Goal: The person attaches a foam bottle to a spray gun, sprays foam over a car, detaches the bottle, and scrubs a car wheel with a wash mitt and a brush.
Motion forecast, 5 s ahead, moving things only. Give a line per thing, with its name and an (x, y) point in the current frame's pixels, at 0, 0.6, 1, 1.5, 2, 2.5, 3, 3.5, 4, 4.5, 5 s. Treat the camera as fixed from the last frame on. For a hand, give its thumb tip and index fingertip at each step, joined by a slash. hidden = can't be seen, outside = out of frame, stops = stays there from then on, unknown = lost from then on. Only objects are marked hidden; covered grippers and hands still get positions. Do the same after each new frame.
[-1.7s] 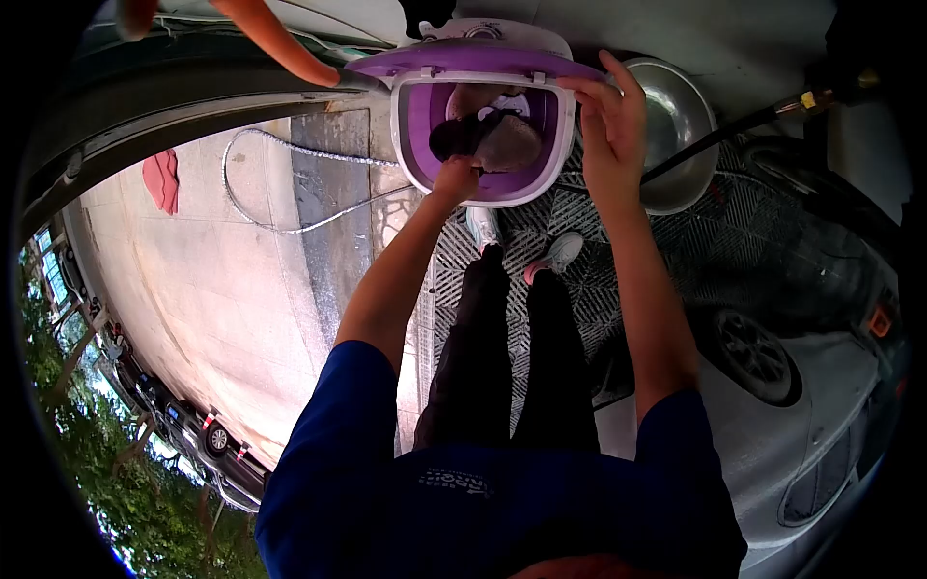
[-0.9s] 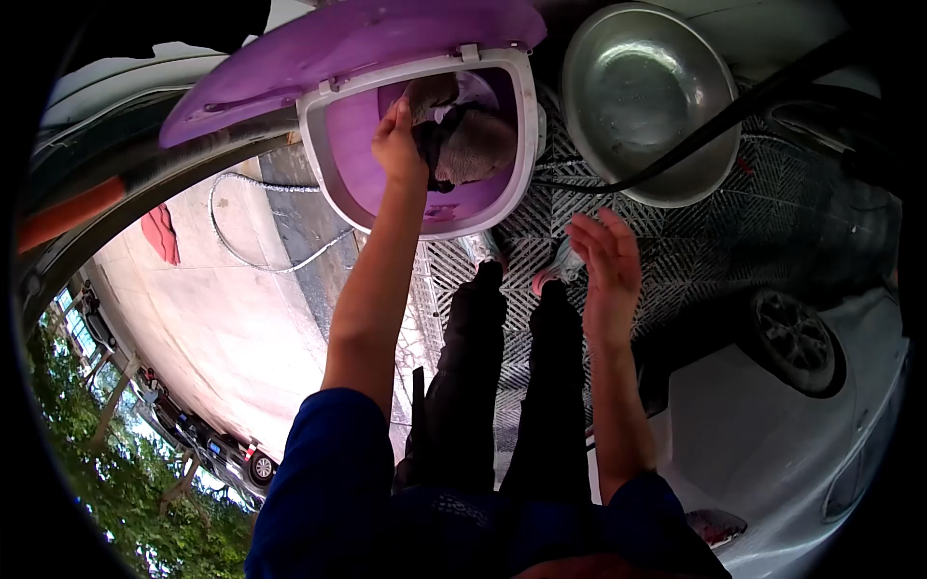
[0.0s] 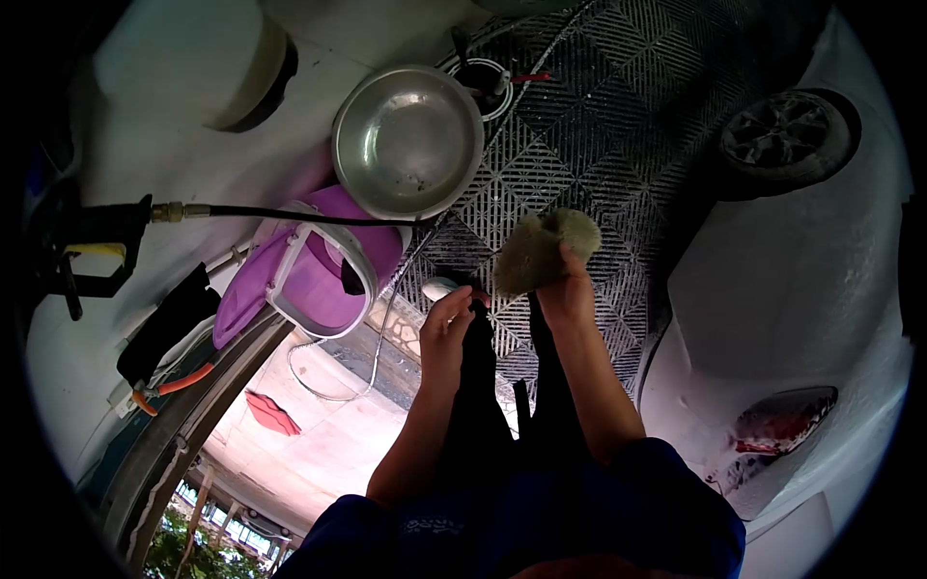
beige and black wash mitt: (545, 249) (685, 198) (648, 173) (640, 147) (765, 51) (851, 92) (864, 106) (841, 76) (802, 76) (816, 128) (809, 146)
cream-colored brush: hidden (473, 77) (470, 82) (473, 82) (612, 7) hidden hidden hidden (793, 44) (766, 36) (765, 35)
left hand: (467, 309)/(467, 290) (502, 119)/(498, 117) (459, 100)/(455, 87) (460, 106)/(462, 98) (572, 14)/(564, 30) unknown
right hand: (570, 246)/(558, 228) (706, 207)/(692, 198) (664, 185)/(653, 184) (658, 162)/(644, 161) (779, 80)/(766, 73) (851, 104)/(843, 103) (865, 130)/(860, 125) (838, 76)/(826, 76) (792, 69)/(787, 81) (812, 127)/(810, 136) (811, 151)/(806, 157)

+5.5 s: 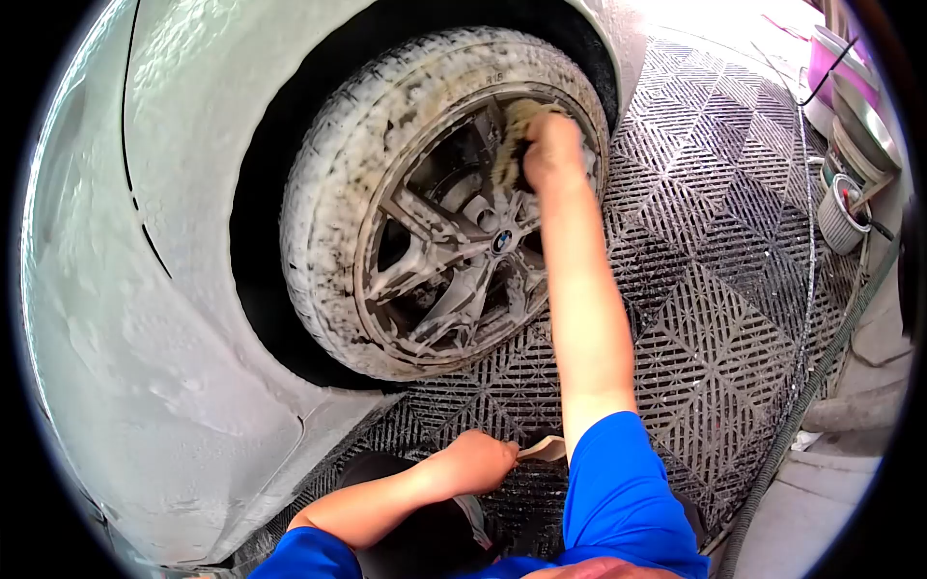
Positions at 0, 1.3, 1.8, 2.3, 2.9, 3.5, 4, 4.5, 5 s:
beige and black wash mitt: (521, 133) (524, 177) (519, 181) (508, 165) (494, 160) (405, 190) (424, 189) (411, 200) (484, 230)
cream-colored brush: (539, 450) (541, 468) (528, 464) (532, 463) (534, 459) (516, 471) (528, 480) stops
left hand: (515, 465)/(502, 457) (502, 473)/(508, 465) (490, 470)/(498, 463) (497, 469)/(505, 461) (498, 466)/(505, 458) (495, 476)/(501, 470) (494, 479)/(500, 472) (495, 480)/(500, 471) (496, 485)/(503, 479)
right hand: (530, 122)/(534, 114) (492, 191)/(515, 170) (487, 193)/(507, 184) (495, 183)/(515, 152) (493, 194)/(479, 167) (365, 186)/(410, 159) (422, 189)/(426, 180) (375, 231)/(394, 195) (476, 255)/(477, 214)

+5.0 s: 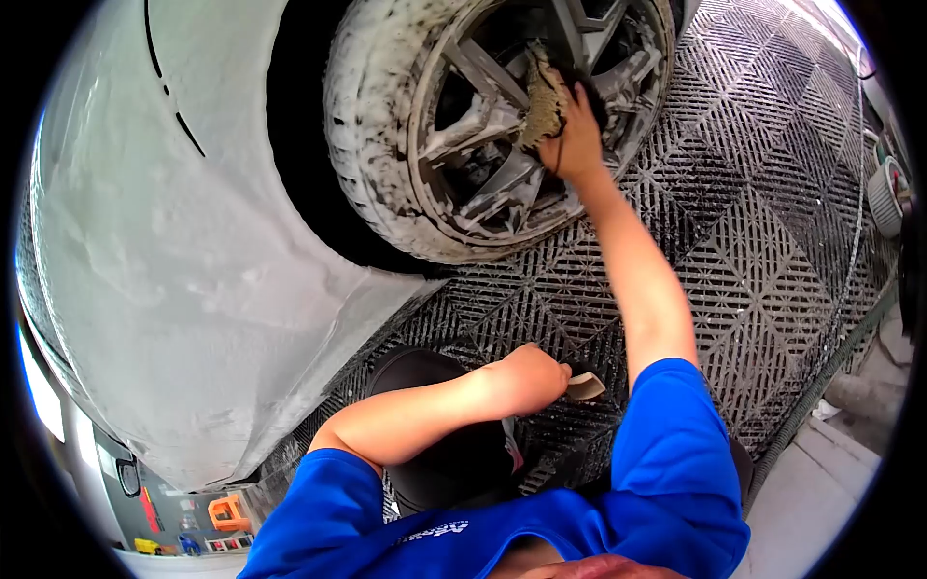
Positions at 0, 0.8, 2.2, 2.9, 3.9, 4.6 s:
beige and black wash mitt: (550, 101) (457, 131) (495, 138) (479, 157) (496, 138) (547, 116)
cream-colored brush: (579, 385) (571, 387) (556, 396) hidden hidden hidden
left hand: (542, 384)/(549, 377) (535, 394)/(542, 386) (525, 398)/(531, 390) (545, 401)/(552, 396) (535, 413)/(545, 407) (533, 416)/(538, 411)
right hand: (539, 127)/(544, 84) (431, 157)/(435, 123) (483, 135)/(494, 104) (436, 183)/(468, 143) (450, 137)/(520, 124) (538, 113)/(558, 129)

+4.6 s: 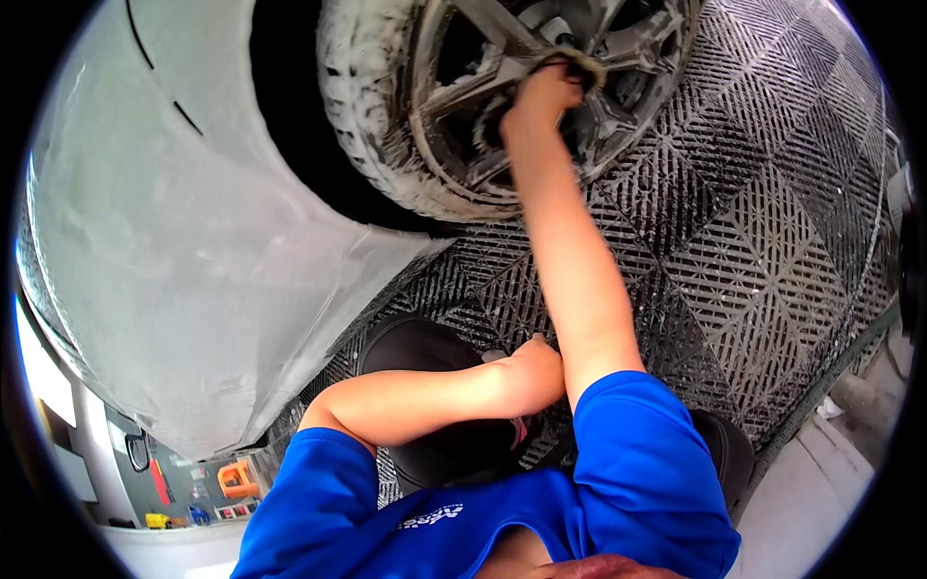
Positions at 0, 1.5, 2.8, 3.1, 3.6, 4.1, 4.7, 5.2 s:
beige and black wash mitt: (562, 69) (493, 148) outside (622, 36) outside (674, 19) (642, 12) outside
cream-colored brush: hidden (590, 381) (575, 379) (584, 372) (593, 366) (599, 363) (599, 371) (595, 370)
left hand: (538, 387)/(543, 382) (550, 388)/(555, 380) (540, 373)/(546, 365) (553, 369)/(560, 360) (561, 361)/(563, 354) (562, 358)/(564, 352) (570, 362)/(572, 356) (558, 366)/(563, 358)
right hand: (552, 65)/(573, 84) (506, 172)/(492, 155) outside (595, 38)/(615, 22) (682, 6)/outside (651, 23)/(671, 17) (638, 17)/(638, 6) outside

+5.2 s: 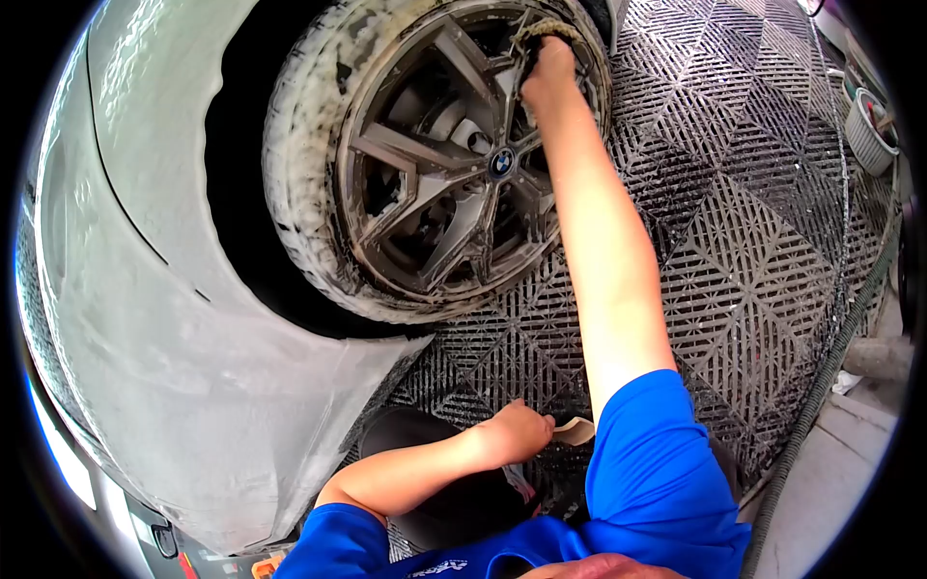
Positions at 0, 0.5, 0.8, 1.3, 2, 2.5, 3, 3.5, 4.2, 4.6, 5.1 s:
beige and black wash mitt: (545, 38) (525, 131) (578, 90) (587, 95) (564, 99) (553, 133) (534, 147) (574, 164) (580, 153) (533, 185) (583, 162)
cream-colored brush: (569, 431) (568, 430) (579, 425) (582, 418) (572, 435) (576, 436) (573, 426) (582, 418) (589, 421) (590, 419) (590, 414)
left hand: (533, 435)/(537, 427) (534, 432)/(538, 426) (539, 428)/(542, 422) (543, 423)/(545, 417) (536, 437)/(538, 432) (539, 440)/(543, 432) (539, 434)/(543, 428) (547, 425)/(549, 419) stops
right hand: (542, 38)/(525, 32) (495, 157)/(506, 130) (551, 107)/(570, 91) (586, 102)/(599, 85) (549, 110)/(563, 81) (547, 143)/(568, 121) (517, 160)/(535, 143) (583, 179)/(577, 155) (599, 135)/(584, 130) (533, 172)/(530, 168) (586, 170)/(582, 147)

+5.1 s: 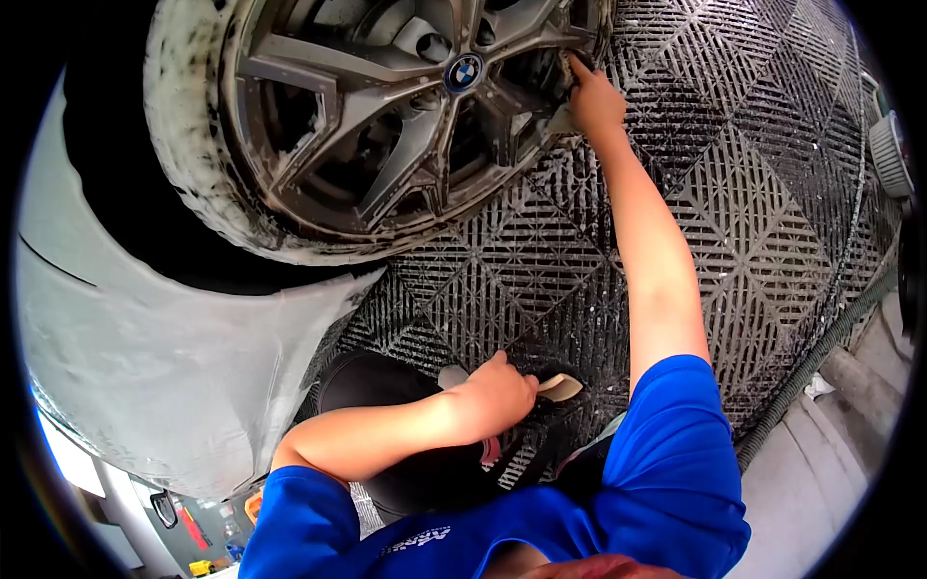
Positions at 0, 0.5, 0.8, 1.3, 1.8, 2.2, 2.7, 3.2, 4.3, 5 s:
beige and black wash mitt: (572, 80) (562, 94) (561, 106) (589, 21) (572, 25) (569, 102) (526, 144) (532, 140) (501, 107) (515, 130)
cream-colored brush: (553, 386) (542, 387) (544, 394) (539, 385) (543, 386) (540, 407) (541, 407) (542, 399) (519, 414) (511, 412)
left hand: (510, 399)/(513, 390) (503, 395)/(503, 387) (504, 399)/(504, 392) (501, 396)/(499, 389) (509, 397)/(506, 390) (502, 413)/(503, 406) (500, 419)/(500, 413) (499, 414)/(498, 406) (480, 424)/(481, 416) (474, 426)/(475, 419)
right hand: (575, 90)/(573, 63) (572, 102)/(559, 75) (566, 93)/(567, 82) (581, 41)/(578, 12) (580, 31)/(569, 9) (571, 104)/(570, 81) (539, 134)/(556, 106) (533, 159)/(536, 125) (503, 139)/(505, 105) (512, 150)/(521, 127)

